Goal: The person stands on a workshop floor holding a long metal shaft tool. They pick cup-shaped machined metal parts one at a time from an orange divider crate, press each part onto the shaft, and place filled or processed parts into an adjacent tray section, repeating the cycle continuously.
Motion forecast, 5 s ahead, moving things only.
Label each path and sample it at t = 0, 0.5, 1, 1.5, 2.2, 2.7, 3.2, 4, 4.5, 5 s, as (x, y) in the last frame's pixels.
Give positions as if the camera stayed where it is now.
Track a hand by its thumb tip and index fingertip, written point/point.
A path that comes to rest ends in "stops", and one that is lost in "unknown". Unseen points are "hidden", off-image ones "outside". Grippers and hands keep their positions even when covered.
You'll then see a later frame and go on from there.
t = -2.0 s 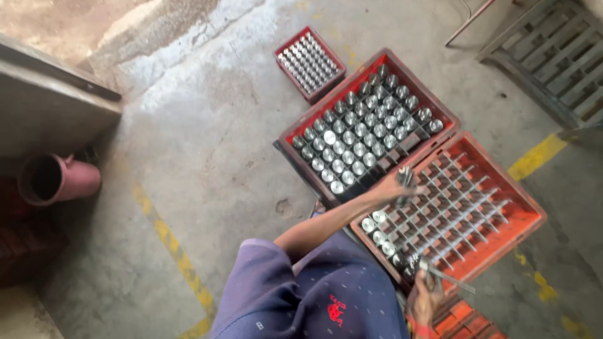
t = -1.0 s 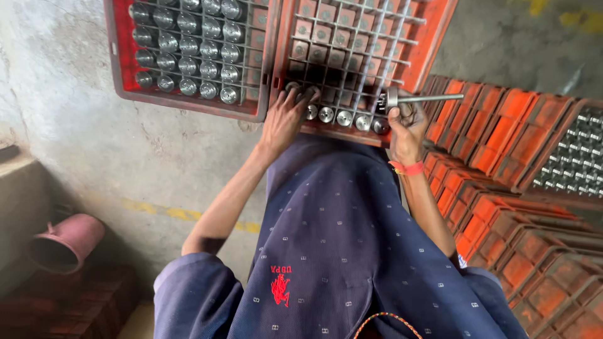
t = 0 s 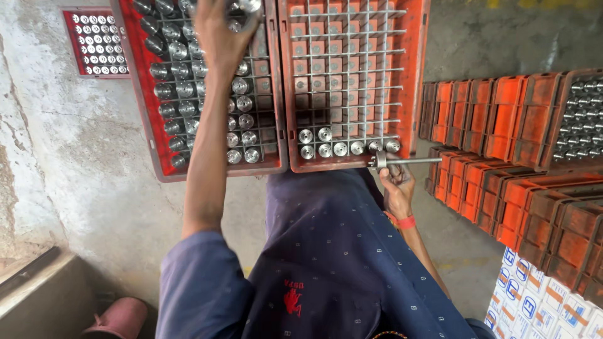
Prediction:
long metal shaft tool with pronged head: (402, 161) (383, 139) (390, 137) (409, 138) (380, 140) (391, 147) (432, 133) (408, 132) (380, 102) (388, 105)
machined steel cylinder: (249, 5) (334, 155) (349, 163) (340, 135) stops
machined steel cylinder: (249, 138) (249, 138) (249, 138) (249, 138) (238, 148) (350, 164) (349, 152) (356, 132) stops
machined steel cylinder: (252, 155) (252, 155) (252, 155) (252, 155) (252, 155) (252, 155) (252, 155) (248, 149) (233, 121) (351, 129)
left hand: (259, 22)/(237, 9) (335, 159)/(329, 147) (351, 174)/(337, 152) (307, 150)/(308, 140) (242, 154)/(226, 141) (352, 170)/(350, 154) (358, 161)/(348, 139) (243, 150)/(240, 150) (252, 127)/(241, 108) (350, 136)/(347, 119)
right hand: (382, 169)/(388, 154) (361, 161)/(364, 139) (375, 156)/(376, 138) (390, 151)/(396, 140) (360, 154)/(362, 137) (371, 168)/(373, 148) (406, 152)/(410, 137) (387, 150)/(389, 140) (361, 118)/(362, 108) (371, 123)/(373, 107)

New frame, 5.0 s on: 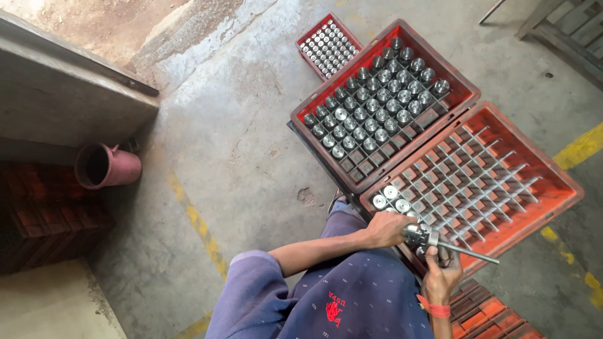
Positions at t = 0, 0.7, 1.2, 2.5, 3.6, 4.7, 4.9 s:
long metal shaft tool with pronged head: (456, 249) (467, 265) (475, 301) (453, 246) (462, 309) (432, 264) (426, 268)
machined steel cylinder: (414, 234) (420, 250) (436, 247) stops
machined steel cylinder: (366, 150) (366, 150) (366, 150) (414, 235) (446, 260) stops
machined steel cylinder: (377, 141) (377, 141) (377, 141) (377, 141) (377, 141) (393, 246) (392, 255)
left hand: (406, 237)/(416, 226) (409, 259)/(424, 242) (402, 245)/(414, 241) (407, 244)/(415, 234) (360, 159)/(365, 148) (383, 254)/(393, 242) (383, 267)/(391, 251)
right hand: (432, 245)/(443, 239) (446, 261)/(454, 251) (448, 289)/(464, 283) (426, 246)/(438, 234) (436, 291)/(451, 289) (401, 261)/(417, 250) (399, 268)/(413, 256)

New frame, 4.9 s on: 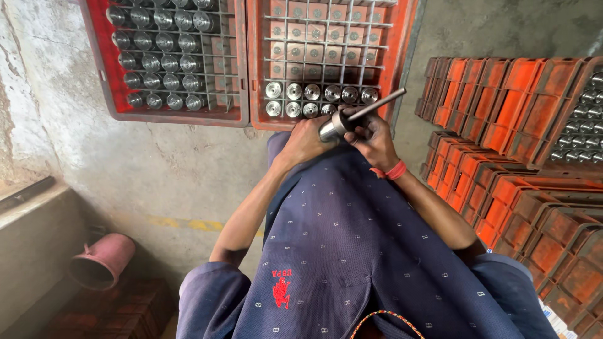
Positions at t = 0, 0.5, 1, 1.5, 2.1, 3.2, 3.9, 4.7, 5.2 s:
long metal shaft tool with pronged head: (366, 110) (411, 84) (385, 62) (380, 54) (361, 100) (379, 105) (360, 97) (409, 85) (398, 109)
machined steel cylinder: (330, 130) (274, 65) stops
machined steel cylinder: (204, 22) (204, 22) (205, 8) (279, 49) (328, 122) (296, 70) stops
machined steel cylinder: outside outside outside outside outside outside (304, 114) (314, 73) (316, 71)
left hand: (335, 143)/(331, 121) (276, 85)/(282, 59) outside (304, 53)/(298, 42) (337, 134)/(334, 115) outside (314, 117)/(307, 104) (309, 93)/(324, 73) (237, 9)/outside
right hand: (346, 133)/(348, 111) (383, 101)/(392, 85) (357, 69)/(362, 59) (355, 72)/(359, 57) (344, 126)/(345, 102) (352, 113)/(363, 96) (335, 117)/(341, 98) (380, 101)/(388, 87) (371, 118)/(382, 101)

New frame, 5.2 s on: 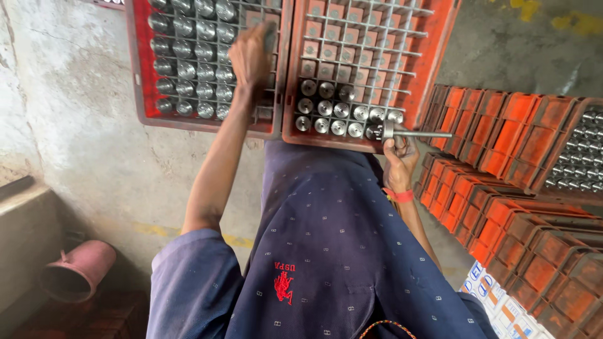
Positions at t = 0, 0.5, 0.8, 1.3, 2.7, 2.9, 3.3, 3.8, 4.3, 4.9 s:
long metal shaft tool with pronged head: (413, 133) (406, 129) (401, 133) (398, 143) (433, 144) (438, 156) (416, 140) (418, 134) (462, 132) (452, 143)
machined steel cylinder: hidden hidden (282, 82) (359, 158) (374, 101) (374, 101) (374, 101) (374, 101) (374, 101) (367, 89)
machined steel cylinder: hidden hidden hidden hidden hidden hidden (328, 142) (376, 129) (391, 118) (401, 101)
right hand: (386, 139)/(397, 124) (379, 136)/(389, 120) (377, 143)/(384, 126) (374, 162)/(376, 141) (406, 161)/(414, 142) (411, 168)/(417, 155) (388, 163)/(392, 141) (390, 148)/(395, 132) (429, 142)/(443, 124) (426, 147)/(432, 138)

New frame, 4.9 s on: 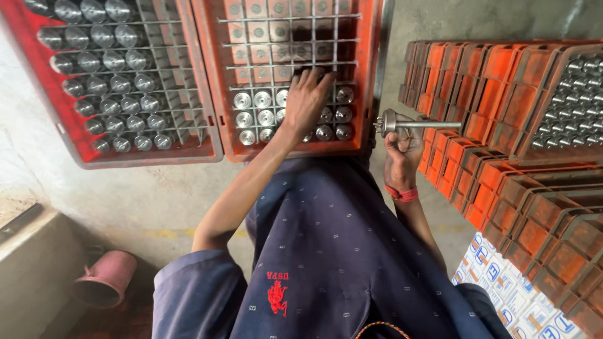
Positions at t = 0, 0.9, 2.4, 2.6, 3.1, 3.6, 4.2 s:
long metal shaft tool with pronged head: (416, 123) (395, 123) (412, 103) (402, 108) (383, 104) (374, 121) (354, 134)
machined steel cylinder: (311, 83) (304, 97) stops
machined steel cylinder: hidden outside (326, 94) stops
machined steel cylinder: (163, 141) (163, 141) (163, 141) (163, 141) (171, 132) (122, 174) (311, 153)
left hand: (325, 95)/(332, 71) outside (309, 119)/(327, 88) (306, 124)/(314, 108) (182, 132)/(160, 125) (145, 170)/(115, 150) (318, 161)/(319, 140)
right hand: (389, 133)/(396, 120) (366, 135)/(373, 115) (380, 114)/(386, 98) (373, 122)/(380, 105) (356, 120)/(363, 102) (351, 137)/(354, 118) (327, 159)/(329, 134)

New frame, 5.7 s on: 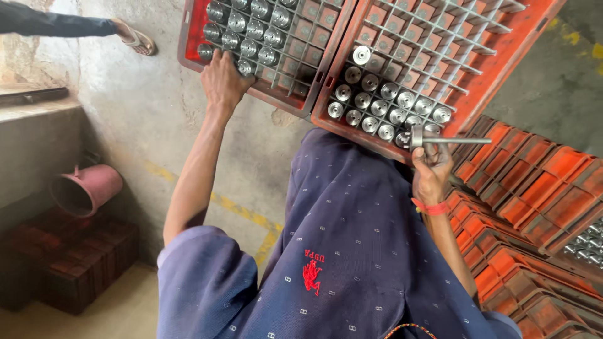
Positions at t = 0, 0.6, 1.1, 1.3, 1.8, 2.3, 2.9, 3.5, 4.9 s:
long metal shaft tool with pronged head: (446, 140) (427, 122) (411, 138) (452, 130) (449, 143) (435, 138) (429, 131) (464, 189) (466, 163)
machined steel cylinder: (245, 67) (350, 117) (367, 148) (361, 99) (381, 65) stops
machined steel cylinder: (223, 62) (223, 62) (223, 62) (223, 62) (223, 62) (222, 59) (308, 62) (384, 189) (400, 77)
left hand: (255, 78)/(232, 62) (356, 123)/(355, 110) (364, 165)/(367, 143) (361, 119)/(359, 85) (322, 93)/(324, 78) (226, 67)/(212, 47) (318, 73)/(324, 71) (372, 218)/(368, 209) (268, 71)/(272, 57)
right hand: (417, 149)/(428, 133) (394, 136)/(405, 114) (382, 154)/(390, 134) (419, 137)/(430, 120) (417, 157)/(433, 136) (406, 146)/(415, 130) (399, 144)/(407, 126) (412, 212)/(427, 182) (431, 174)/(447, 156)

